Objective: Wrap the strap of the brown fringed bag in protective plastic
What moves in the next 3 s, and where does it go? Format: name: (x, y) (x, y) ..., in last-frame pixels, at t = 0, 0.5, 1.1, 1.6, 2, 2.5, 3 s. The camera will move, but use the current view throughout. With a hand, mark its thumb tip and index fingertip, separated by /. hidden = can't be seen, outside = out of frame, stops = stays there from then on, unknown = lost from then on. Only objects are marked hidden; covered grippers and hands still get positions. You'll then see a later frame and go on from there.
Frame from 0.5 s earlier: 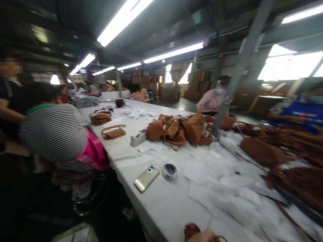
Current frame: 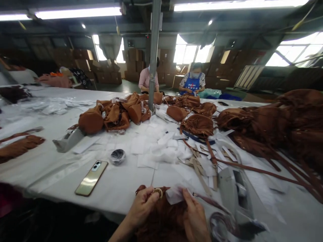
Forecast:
brown fringed bag: (163, 219) (164, 225) (164, 213) (163, 209) (163, 207) (161, 206) (161, 204)
clear plastic sleeve: (176, 194) (174, 193) (172, 179) (173, 178) (168, 177) (167, 176) (165, 174)
left hand: (159, 192)/(157, 201) (165, 199)/(158, 208) (159, 193)/(163, 180) (162, 193)/(162, 170) (160, 187)/(159, 168) (161, 185)/(163, 177) (162, 179)/(164, 177)
right hand: (182, 188)/(179, 187) (177, 188)/(173, 187) (176, 176)/(170, 176) (176, 172)/(174, 174) (173, 174)/(167, 181) (172, 171)/(169, 177) (170, 169)/(166, 174)

